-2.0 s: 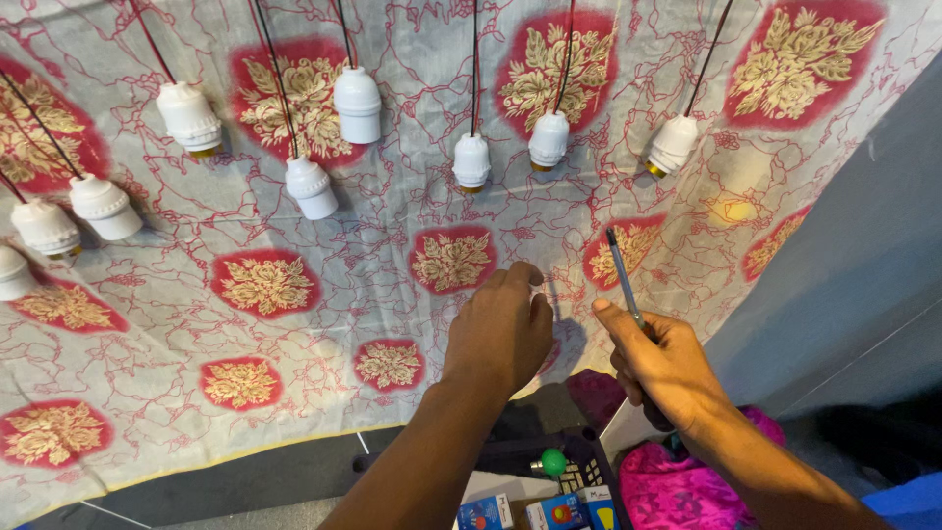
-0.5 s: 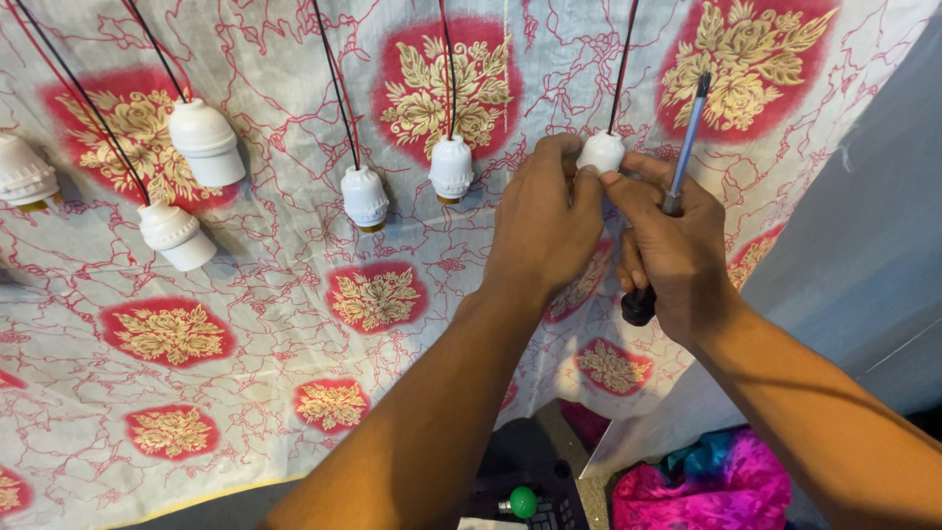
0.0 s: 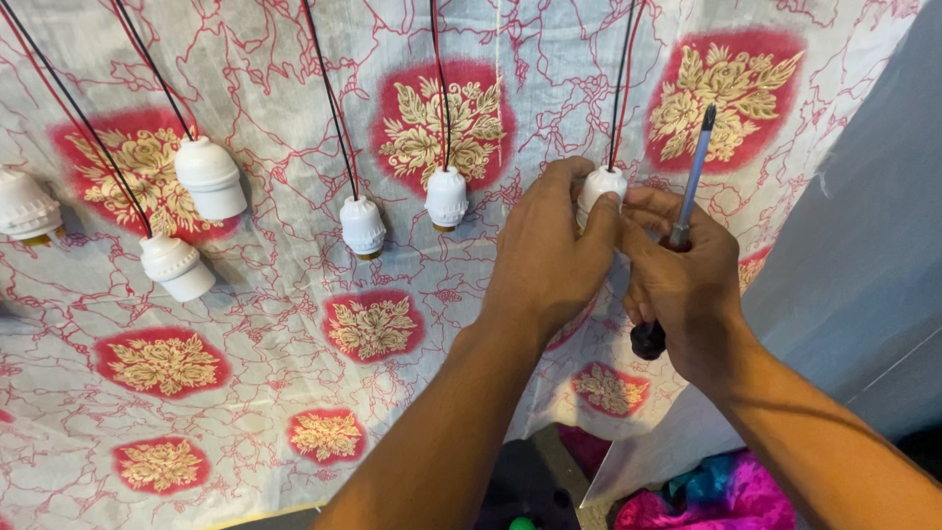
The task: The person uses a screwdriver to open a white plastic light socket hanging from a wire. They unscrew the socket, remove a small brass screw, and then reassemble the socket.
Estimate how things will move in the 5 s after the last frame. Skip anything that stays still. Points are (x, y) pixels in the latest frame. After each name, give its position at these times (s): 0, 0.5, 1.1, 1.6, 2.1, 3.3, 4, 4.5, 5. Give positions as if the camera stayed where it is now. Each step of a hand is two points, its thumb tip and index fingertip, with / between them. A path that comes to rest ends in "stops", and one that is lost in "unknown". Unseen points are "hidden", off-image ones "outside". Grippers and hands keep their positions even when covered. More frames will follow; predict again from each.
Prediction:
screwdriver with black and red handle: (679, 236) (701, 264) (701, 281) (722, 276) (732, 281) (721, 287) (709, 287) (703, 290) (705, 294)
white plastic light socket with brass end: (602, 191) (617, 211) (609, 227) (609, 211) (625, 218) (616, 217) (614, 220) (609, 227) (612, 228)
left hand: (609, 196)/(584, 168) (629, 214)/(597, 179) (626, 220)/(606, 192) (626, 199)/(618, 180) (643, 207)/(634, 192) (631, 200)/(630, 194) (629, 206)/(620, 201) (628, 205)/(617, 196) (628, 211)/(614, 208)
right hand: (619, 223)/(621, 203) (627, 254)/(635, 220) (618, 265)/(616, 238) (615, 251)/(640, 235) (637, 246)/(649, 232) (619, 253)/(646, 233) (620, 252)/(656, 227) (639, 247)/(633, 238) (610, 254)/(648, 230)

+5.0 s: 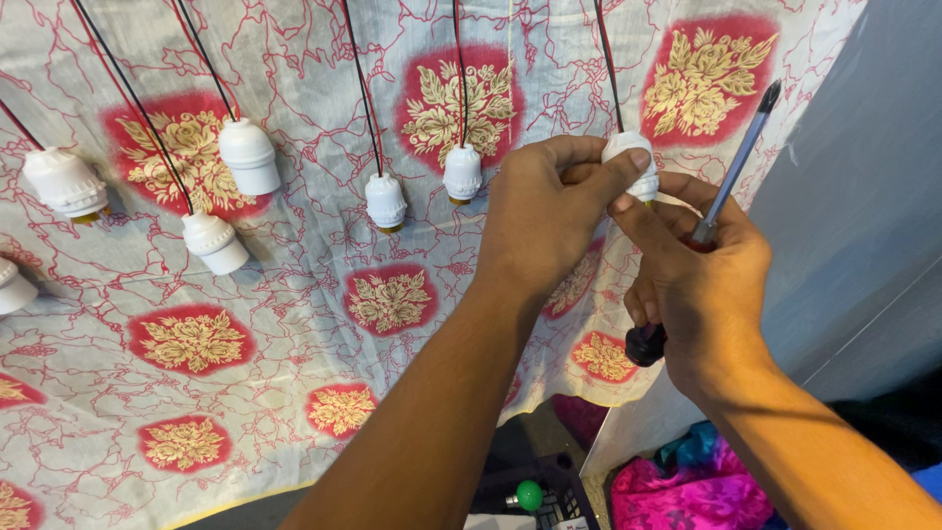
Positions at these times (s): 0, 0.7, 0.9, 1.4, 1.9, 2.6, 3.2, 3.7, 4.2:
right hand: (622, 201)/(651, 183) (628, 203)/(639, 182) (619, 212)/(643, 190) (635, 203)/(635, 199) (626, 208)/(646, 184) (623, 211)/(646, 184) (646, 207)/(626, 204) (620, 219)/(646, 195) (631, 211)/(618, 211)

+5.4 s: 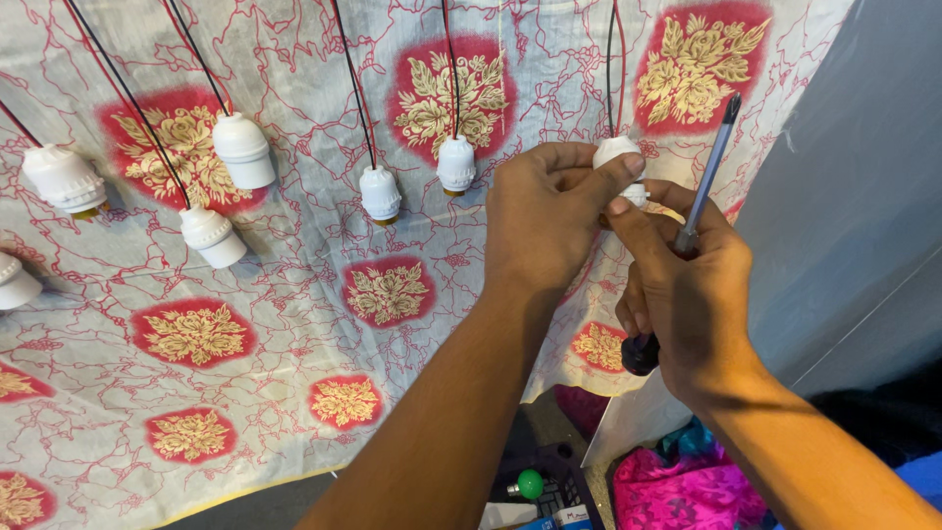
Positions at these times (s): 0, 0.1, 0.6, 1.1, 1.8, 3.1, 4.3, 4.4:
white plastic light socket with brass end: (621, 174) (622, 174) (626, 178) (631, 187) stops
left hand: (636, 162)/(612, 166) (636, 162)/(615, 166) (640, 164)/(620, 166) (646, 167)/(629, 167) (651, 164)/(628, 168) (652, 167)/(629, 167) (650, 155)/(631, 151) (650, 157)/(630, 153)
right hand: (619, 211)/(634, 196) (625, 205)/(634, 194) (634, 212)/(617, 211) (655, 219)/(621, 234) (648, 208)/(620, 205) (653, 213)/(645, 211) (628, 230)/(638, 219) (626, 228)/(635, 220)

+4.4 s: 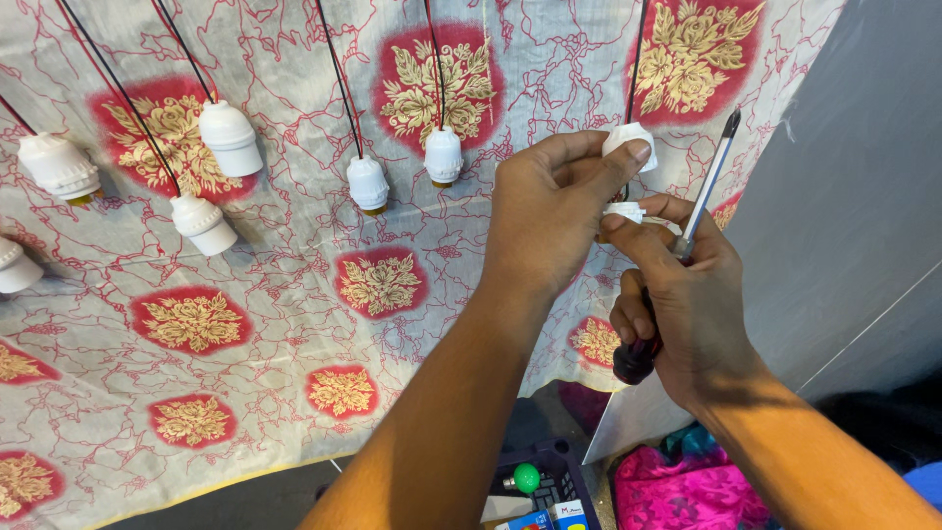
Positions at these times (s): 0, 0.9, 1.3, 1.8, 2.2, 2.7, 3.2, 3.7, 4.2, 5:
screwdriver with black and red handle: (683, 249) (709, 247) (693, 242) (702, 145) (683, 137) (678, 178) (688, 185) (717, 159) (730, 197) (725, 209)
white plastic light socket with brass end: (626, 180) (629, 206) (595, 209) (579, 235) (555, 230) (506, 178) (510, 117) (530, 95) (514, 84) (496, 87)
left hand: (638, 151)/(622, 149) (633, 129)/(633, 163) (589, 119)/(609, 164) (593, 146)/(600, 163) (588, 178)/(580, 173) (551, 181)/(528, 152) (550, 122)/(526, 58) (558, 125)/(518, 64) (535, 114)/(527, 67) (520, 117)/(510, 63)
right hand: (614, 223)/(626, 215) (633, 214)/(636, 218) (620, 208)/(628, 221) (614, 112)/(617, 153) (596, 103)/(596, 133) (640, 67)/(630, 95) (647, 72)/(636, 103) (750, 70)/(681, 105) (684, 135)/(639, 85) (682, 154)/(633, 103)

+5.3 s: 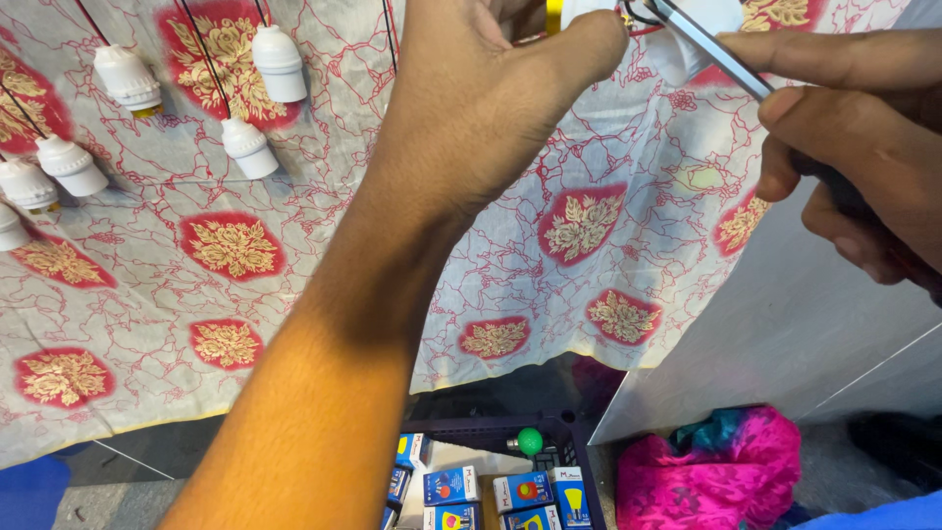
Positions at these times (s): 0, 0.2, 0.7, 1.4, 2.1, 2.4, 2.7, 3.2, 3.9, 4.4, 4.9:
screwdriver with black and red handle: (824, 177) (820, 175) (809, 172) (784, 205) (754, 222) (759, 225) (742, 132) (751, 218) (751, 237) (683, 132) (777, 248)
white plastic light socket with brass end: (593, 9) (674, 33) (644, 31) (648, 31) (646, 41) (646, 45) (645, 50) (641, 50) (657, 56) (652, 56) (664, 63)
left hand: (610, 39)/(605, 3) outside/(598, 12) outside outside outside outside outside outside/(621, 1) outside/(623, 4) outside (597, 14)/(608, 29)
right hand: (787, 109)/(741, 49) (781, 111)/(731, 57) (767, 96)/(712, 62) (735, 108)/(730, 44) (694, 137)/(694, 118) (697, 143)/(681, 104) (702, 130)/(701, 84) (696, 144)/(690, 119) (698, 136)/(643, 133) (687, 150)/(681, 129) (716, 121)/(674, 210)

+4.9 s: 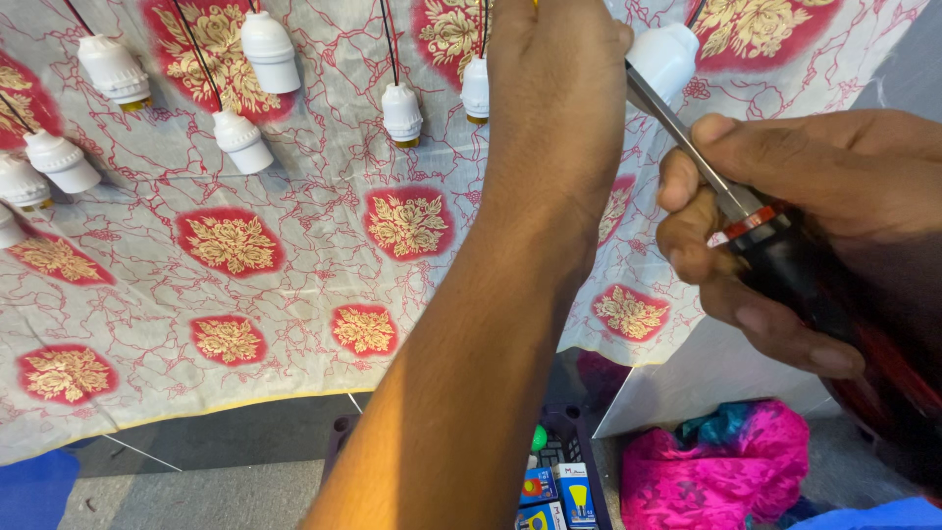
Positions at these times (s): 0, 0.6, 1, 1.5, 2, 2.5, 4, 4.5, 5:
screwdriver with black and red handle: (773, 250) (719, 259) (745, 246) (695, 276) (742, 265) (718, 518) outside outside outside
white plastic light socket with brass end: (658, 62) (560, 9) (561, 9) (550, 14) outside outside outside outside outside
left hand: (589, 12)/(601, 28) outside/(609, 2) outside (607, 6)/outside outside outside unknown
right hand: (710, 121)/(668, 212) (666, 143)/(650, 209) (700, 143)/(624, 184) (648, 159)/(616, 225) (679, 123)/(647, 272) (574, 258)/(543, 373) outside outside/(877, 190) outside/(795, 209)

